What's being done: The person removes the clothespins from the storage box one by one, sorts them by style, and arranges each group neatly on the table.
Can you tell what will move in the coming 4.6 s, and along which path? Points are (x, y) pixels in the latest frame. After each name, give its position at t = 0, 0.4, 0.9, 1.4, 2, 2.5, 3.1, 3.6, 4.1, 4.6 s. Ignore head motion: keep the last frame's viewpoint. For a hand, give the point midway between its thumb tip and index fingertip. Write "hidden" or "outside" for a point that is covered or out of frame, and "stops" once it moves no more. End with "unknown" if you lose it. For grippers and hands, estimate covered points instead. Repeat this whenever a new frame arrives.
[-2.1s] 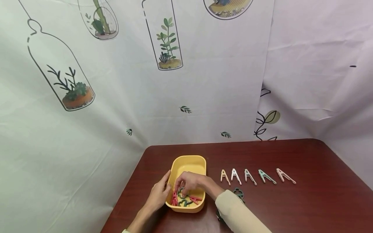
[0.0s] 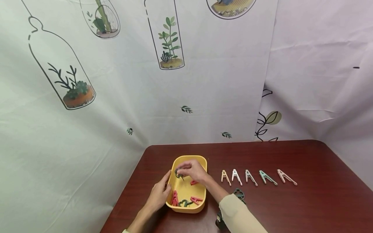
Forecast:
dark green round clip: (180, 174) (180, 171) (181, 168) (189, 162) (203, 158) (217, 156) (230, 160) (240, 170) (250, 183) (254, 192)
right hand: (174, 173) (174, 169) (176, 166) (184, 160) (199, 155) (215, 154) (229, 158) (239, 166) (248, 177) (252, 186)

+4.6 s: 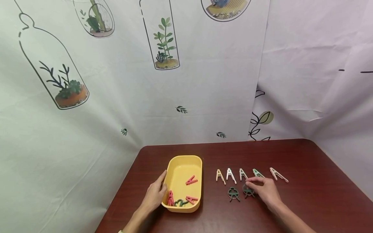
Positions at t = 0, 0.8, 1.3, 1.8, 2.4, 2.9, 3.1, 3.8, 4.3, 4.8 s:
right hand: (246, 185) (246, 188) (248, 184) (243, 169) (220, 159) (196, 162) (187, 164) (171, 186) (171, 193) (172, 202)

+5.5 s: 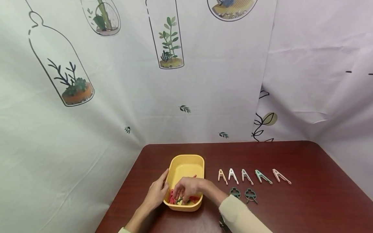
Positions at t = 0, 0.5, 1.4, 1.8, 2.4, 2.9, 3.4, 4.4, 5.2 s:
dark green round clip: (181, 201) (179, 200) (177, 198) (176, 196) (176, 193) (175, 187) (174, 185) (177, 179) (187, 169)
right hand: (176, 206) (174, 205) (175, 201) (173, 199) (172, 196) (173, 189) (171, 185) (172, 178) (181, 167)

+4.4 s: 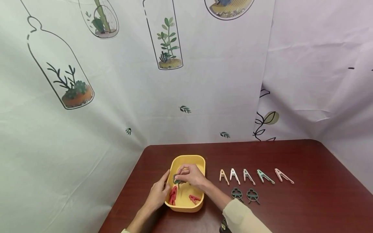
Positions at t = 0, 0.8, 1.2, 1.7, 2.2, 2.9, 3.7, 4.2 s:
dark green round clip: (178, 180) (188, 169) (201, 164) (220, 163) (235, 167) (256, 180) (267, 193) (269, 194)
right hand: (173, 179) (181, 167) (196, 161) (217, 161) (233, 164) (253, 177) (264, 189) (265, 190)

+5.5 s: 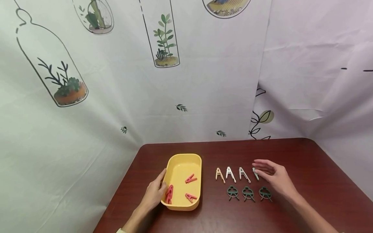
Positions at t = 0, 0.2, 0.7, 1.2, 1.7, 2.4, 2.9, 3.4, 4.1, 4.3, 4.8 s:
right hand: (253, 168) (244, 167) (219, 168) (200, 166) (183, 167) (174, 168) (169, 181) (169, 186) (167, 190) stops

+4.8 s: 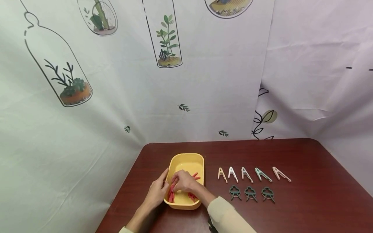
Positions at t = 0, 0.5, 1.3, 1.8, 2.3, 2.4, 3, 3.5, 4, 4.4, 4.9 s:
red clothespin: (171, 190) (171, 190) (171, 188) (170, 188) (170, 189) (170, 189) (172, 183) (176, 171) (176, 167) (181, 163) (187, 161)
right hand: (169, 191) (169, 190) (168, 187) (167, 189) (166, 191) (166, 191) (168, 183) (172, 171) (173, 166) (176, 162) (183, 159)

